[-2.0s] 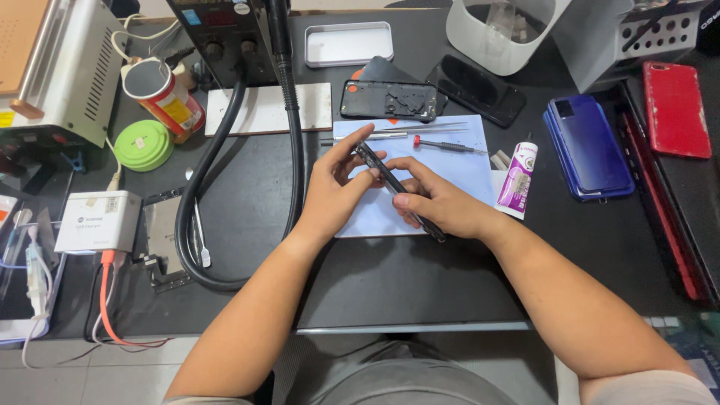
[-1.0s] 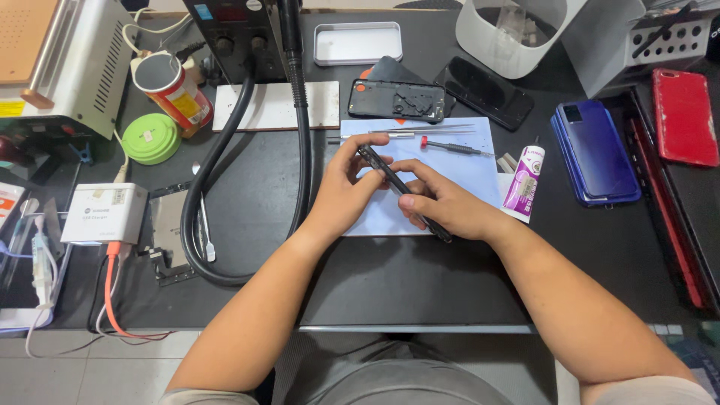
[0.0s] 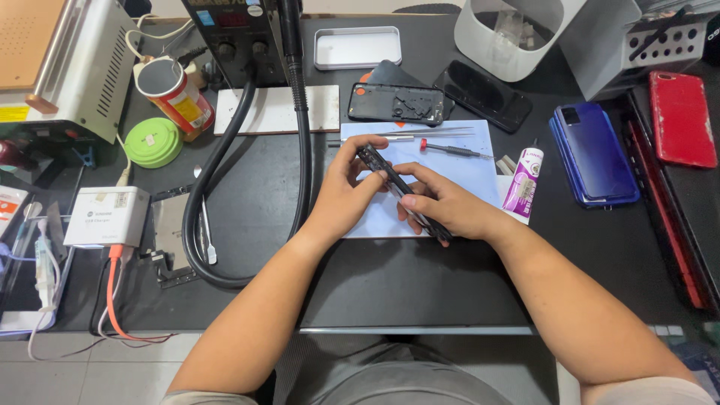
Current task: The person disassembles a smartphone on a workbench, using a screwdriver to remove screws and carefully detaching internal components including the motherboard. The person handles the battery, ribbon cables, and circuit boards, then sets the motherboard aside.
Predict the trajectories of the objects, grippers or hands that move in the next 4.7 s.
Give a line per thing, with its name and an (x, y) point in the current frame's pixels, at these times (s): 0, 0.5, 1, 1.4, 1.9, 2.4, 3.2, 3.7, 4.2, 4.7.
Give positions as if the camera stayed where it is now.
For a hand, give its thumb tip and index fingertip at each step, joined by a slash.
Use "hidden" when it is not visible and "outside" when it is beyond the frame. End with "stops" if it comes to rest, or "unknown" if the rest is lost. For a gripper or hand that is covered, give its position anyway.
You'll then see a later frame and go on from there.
opened black smartphone with exposed battery: (404, 192) (404, 194) (404, 192) (402, 169) (395, 171) (389, 173) (394, 172) (390, 175) (396, 171) (391, 176)
left hand: (384, 176)/(384, 144) (384, 176)/(385, 145) (385, 175)/(384, 144) (369, 157)/(368, 145) (360, 156)/(366, 143) (357, 158)/(364, 143) (361, 157)/(367, 144) (357, 158)/(363, 145) (363, 156)/(368, 142) (356, 161)/(366, 145)
right hand: (404, 199)/(390, 172) (403, 201)/(390, 173) (405, 203)/(389, 176) (435, 173)/(410, 163) (442, 160)/(407, 166) (433, 173)/(403, 173) (437, 167)/(407, 171) (428, 179)/(401, 175) (440, 163)/(407, 167) (428, 182)/(401, 176)

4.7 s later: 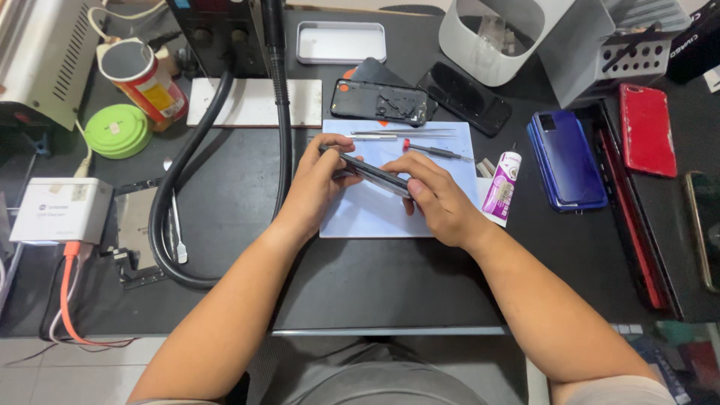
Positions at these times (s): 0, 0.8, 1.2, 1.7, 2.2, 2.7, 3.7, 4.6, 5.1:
right hand: (411, 182)/(384, 175) (420, 169)/(388, 169) (408, 184)/(383, 175) (415, 176)/(390, 172) (408, 179)/(384, 175) (406, 180)/(380, 174) (422, 171)/(390, 170) stops

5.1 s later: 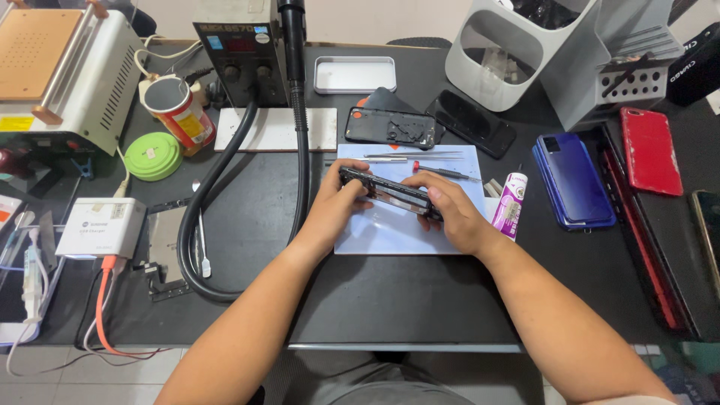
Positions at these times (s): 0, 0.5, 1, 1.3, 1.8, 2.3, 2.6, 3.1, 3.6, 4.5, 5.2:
opened black smartphone with exposed battery: (390, 192) (390, 192) (391, 192) (391, 191) (394, 191) (397, 192) (407, 182) (408, 188) (371, 174) (368, 189) (400, 202)
left hand: (360, 184)/(365, 168) (360, 181)/(365, 169) (360, 179)/(366, 169) (361, 177)/(365, 166) (365, 176)/(367, 167) (381, 188)/(370, 167) (397, 225)/(350, 141) (392, 212)/(353, 137) (389, 195)/(363, 154) (399, 207)/(357, 155) (391, 210)/(350, 144)
right hand: (433, 190)/(403, 191) (434, 188)/(404, 191) (434, 185)/(404, 192) (436, 181)/(404, 187) (437, 183)/(407, 187) (438, 180)/(408, 188) (458, 160)/(420, 177) (460, 157)/(421, 178) (411, 197)/(387, 177) (442, 165)/(417, 160) (415, 242)/(405, 180)

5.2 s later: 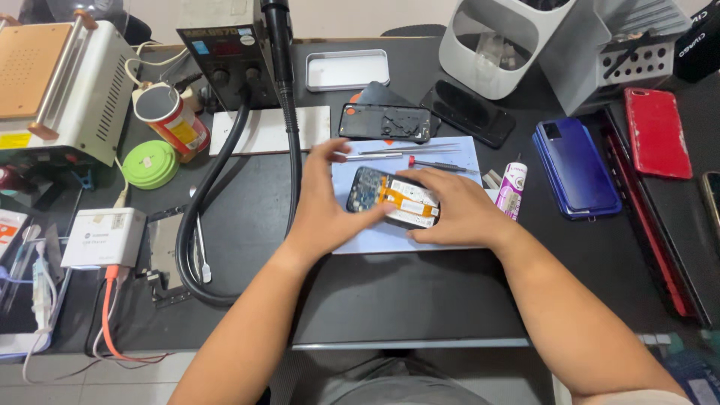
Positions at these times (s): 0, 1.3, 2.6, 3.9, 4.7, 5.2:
opened black smartphone with exposed battery: (396, 199) (391, 210) (389, 214) (400, 216) stops
black precision screwdriver with red cap: (440, 165) (438, 165) (427, 149) (437, 156) (429, 165) (429, 165)
left hand: (387, 207)/(342, 142) (389, 239)/(388, 169) (393, 241)/(391, 179) (394, 227)/(380, 176) (396, 204)/(388, 197) (392, 207)/(386, 195)
right hand: (413, 239)/(401, 175) (441, 169)/(443, 147) (424, 164)/(455, 118) (428, 167)/(467, 133) (418, 173)/(460, 139) (420, 174)/(463, 140)

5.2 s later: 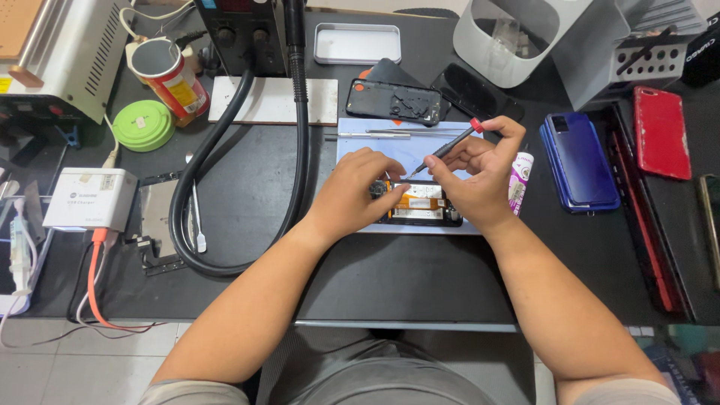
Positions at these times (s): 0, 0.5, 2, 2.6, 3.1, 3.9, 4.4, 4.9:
black precision screwdriver with red cap: (443, 151) (442, 151) (446, 150) (446, 152) (447, 153) (447, 152) (449, 150) (460, 145)
left hand: (402, 191)/(398, 179) (405, 186)/(398, 184) (397, 211)/(388, 167) (397, 232)/(387, 180) (400, 223)/(388, 188) (391, 190)/(398, 161) (385, 187)/(395, 161) (390, 191)/(396, 165)
right hand: (431, 160)/(479, 127) (430, 163)/(475, 130) (431, 161)/(480, 132) (434, 160)/(479, 132) (436, 163)/(479, 134) (437, 158)/(482, 129) (440, 156)/(484, 128) (449, 151)/(495, 126)

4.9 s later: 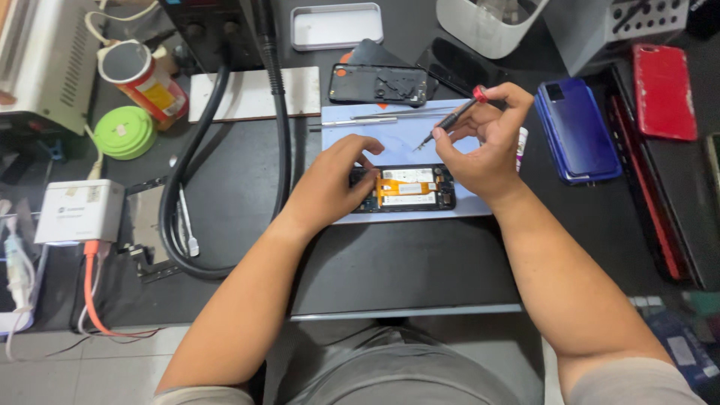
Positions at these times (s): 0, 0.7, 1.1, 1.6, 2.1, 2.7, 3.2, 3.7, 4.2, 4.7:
opened black smartphone with exposed battery: (398, 189) (389, 184) (388, 184) (386, 184) (388, 185) (386, 185) (386, 181) (392, 182) (396, 180) (399, 180)
black precision screwdriver with red cap: (448, 121) (462, 116) (448, 132) (435, 131) (467, 97) (447, 117) (473, 107) (469, 122) stops
left hand: (377, 178)/(380, 149) (381, 213)/(384, 156) (390, 213)/(389, 157) (390, 213)/(389, 157) (395, 208)/(388, 152) (388, 191)/(374, 146) (392, 212)/(385, 153) (406, 219)/(402, 161) (439, 221)/(432, 168) (438, 222)/(433, 164)
right hand: (437, 128)/(483, 97) (449, 123)/(495, 97) (436, 136)/(472, 105) (426, 139)/(464, 110) (455, 105)/(503, 75) (440, 124)/(481, 93) (460, 110)/(504, 76) (456, 112)/(485, 84) (449, 114)/(482, 83) (454, 109)/(494, 76)

